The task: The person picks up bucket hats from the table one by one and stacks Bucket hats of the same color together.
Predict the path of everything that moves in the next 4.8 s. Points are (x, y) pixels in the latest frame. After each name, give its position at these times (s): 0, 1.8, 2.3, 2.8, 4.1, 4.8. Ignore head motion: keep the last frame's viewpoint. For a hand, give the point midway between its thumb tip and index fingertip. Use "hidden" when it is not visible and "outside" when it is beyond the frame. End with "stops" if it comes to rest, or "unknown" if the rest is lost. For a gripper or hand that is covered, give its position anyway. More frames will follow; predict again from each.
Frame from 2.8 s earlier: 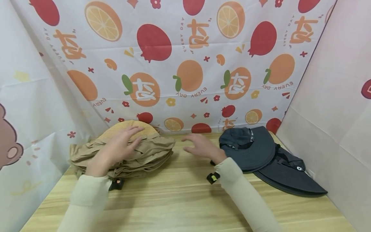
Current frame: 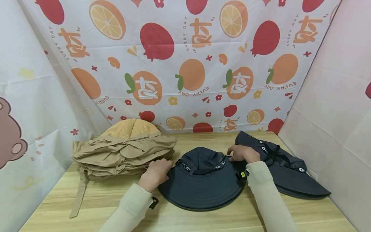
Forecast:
navy bucket hat: (202, 176) (209, 182) stops
black bucket hat with chin cord: (283, 168) hidden (273, 163) hidden (230, 134) (228, 139)
left hand: (158, 175) (168, 176) (168, 176) (168, 176) (156, 134) (157, 136)

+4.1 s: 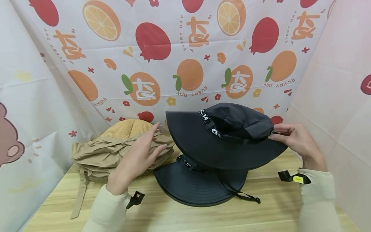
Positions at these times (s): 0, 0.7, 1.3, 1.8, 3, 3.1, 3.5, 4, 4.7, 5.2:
black bucket hat with chin cord: (227, 137) (219, 136) (212, 148) (207, 152) (205, 169) (205, 169) (205, 170) (206, 172) stops
left hand: (153, 136) (154, 138) (151, 146) (154, 151) (156, 158) (156, 159) (156, 165) (168, 175) (175, 181) (175, 180)
right hand: (260, 133) (255, 133) (242, 138) (235, 139) (223, 148) (222, 149) (221, 151) (218, 154) (217, 163) unknown

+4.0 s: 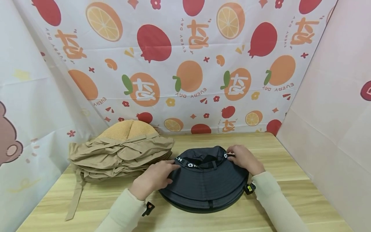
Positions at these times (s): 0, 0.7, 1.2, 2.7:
left hand: (166, 175) (173, 181) (173, 181) (176, 180)
right hand: (217, 156) (215, 165) unknown

